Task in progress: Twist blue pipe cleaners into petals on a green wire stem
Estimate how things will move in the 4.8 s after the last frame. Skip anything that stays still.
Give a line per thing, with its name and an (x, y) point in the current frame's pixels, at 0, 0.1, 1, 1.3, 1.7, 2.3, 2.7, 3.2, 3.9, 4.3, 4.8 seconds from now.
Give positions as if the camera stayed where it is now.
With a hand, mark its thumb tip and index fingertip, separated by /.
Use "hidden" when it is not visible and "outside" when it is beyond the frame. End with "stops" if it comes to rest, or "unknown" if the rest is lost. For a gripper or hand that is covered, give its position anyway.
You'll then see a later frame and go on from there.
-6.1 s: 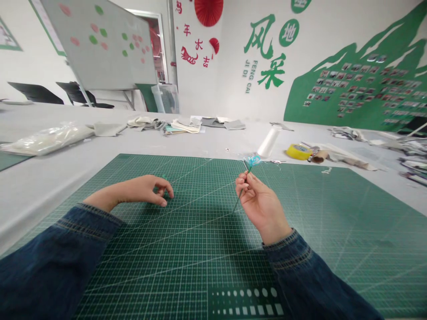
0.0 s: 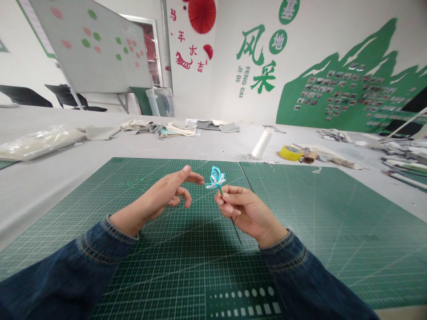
blue pipe cleaner flower on green wire stem: (219, 186) (219, 187) (217, 187) (217, 187) (221, 181) (220, 182) (218, 183) (215, 185) (213, 185) (213, 185) (209, 183)
left hand: (193, 170)/(204, 182) (196, 171)/(204, 178) (217, 188)/(219, 196) (215, 187)/(211, 195) (215, 187)/(210, 192) (218, 185)/(212, 192) (218, 187)/(213, 192) (217, 187)/(210, 191) (217, 189)/(211, 191) (217, 188)/(212, 190) (214, 187)/(207, 192)
right hand: (221, 196)/(224, 199) (221, 197)/(224, 200) (220, 197)/(223, 200) (220, 195)/(222, 197) (226, 190)/(226, 190) (222, 191)/(224, 191) (220, 191)/(222, 191) (218, 193)/(221, 195) (217, 194)/(219, 195) (216, 194)/(219, 195) (216, 196)/(210, 184)

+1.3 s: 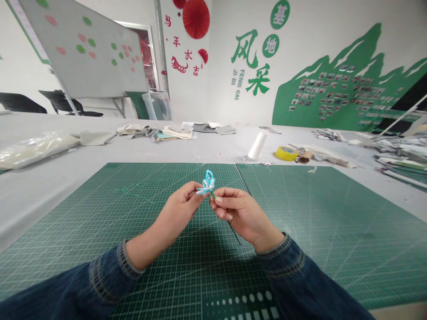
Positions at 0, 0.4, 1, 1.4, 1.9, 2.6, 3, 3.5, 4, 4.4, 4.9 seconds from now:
blue pipe cleaner flower on green wire stem: (211, 191) (215, 185) (213, 186) (211, 188) (209, 189) (206, 189) (206, 190) (203, 188) (205, 189) (213, 185) (214, 185)
right hand: (214, 200)/(215, 201) (219, 195)/(219, 194) (215, 196)/(218, 195) (214, 195)/(216, 195) (211, 197)/(214, 199) (210, 198)/(212, 200) (209, 199)/(212, 199) (210, 200)/(204, 188) (213, 198)/(206, 194) (217, 193)/(217, 189) (218, 193)/(217, 190)

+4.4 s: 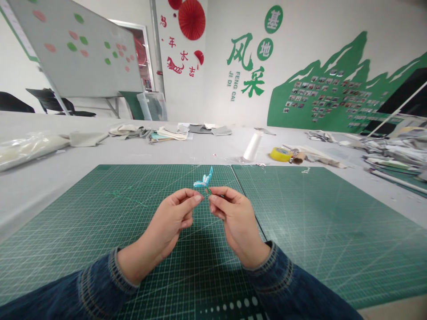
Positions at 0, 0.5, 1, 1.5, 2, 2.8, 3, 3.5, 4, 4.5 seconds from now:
blue pipe cleaner flower on green wire stem: (207, 188) (207, 188) (203, 190) (199, 193) (204, 190) (210, 185) (208, 186) (202, 192) (200, 192) (196, 195)
left hand: (204, 195)/(201, 200) (203, 197)/(201, 200) (205, 199)/(203, 198) (203, 200)/(199, 201) (203, 197)/(200, 199) (196, 230)/(197, 234) (194, 209)/(201, 203) (204, 200)/(203, 200) (202, 199)/(199, 199) (199, 199)/(198, 200)
right hand: (210, 195)/(210, 191) (211, 196)/(211, 193) (207, 199)/(206, 195) (204, 200)/(202, 197) (208, 197)/(208, 193) (214, 195)/(215, 191) (212, 196)/(212, 192) (206, 200)/(206, 196) (204, 201)/(203, 197) (199, 203)/(198, 199)

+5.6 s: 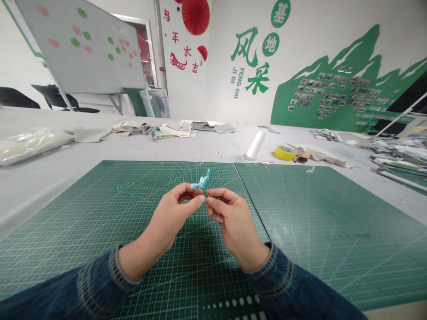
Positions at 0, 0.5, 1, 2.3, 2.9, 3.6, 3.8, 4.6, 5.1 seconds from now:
left hand: (204, 196)/(202, 194) (203, 199)/(202, 201) (200, 198)/(198, 201) (197, 193)/(193, 199) (199, 196)/(197, 199) (200, 196)/(198, 199) (193, 190)/(195, 194) (200, 194)/(200, 197) (199, 194)/(199, 197)

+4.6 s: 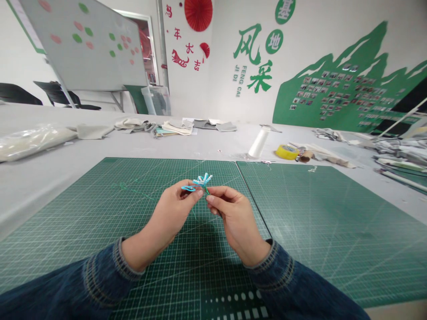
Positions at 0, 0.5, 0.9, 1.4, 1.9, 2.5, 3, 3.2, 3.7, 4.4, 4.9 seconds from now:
left hand: (204, 190)/(204, 194) (203, 191)/(203, 194) (201, 191)/(202, 188) (205, 193)/(204, 196) (205, 193)/(203, 196) (205, 193)/(203, 195) (205, 193)/(201, 195) (205, 193)/(201, 197) (205, 193)/(200, 196) (204, 193)/(195, 196) (205, 194)/(199, 193)
right hand: (208, 197)/(210, 191) (210, 195)/(211, 189) (212, 194)/(214, 188) (207, 198)/(208, 192) (207, 196)/(209, 193) (206, 198)/(208, 192) (207, 197)/(208, 193) (207, 195)/(210, 197) (205, 197)/(208, 200) (211, 196)/(203, 200) (211, 195)/(202, 197)

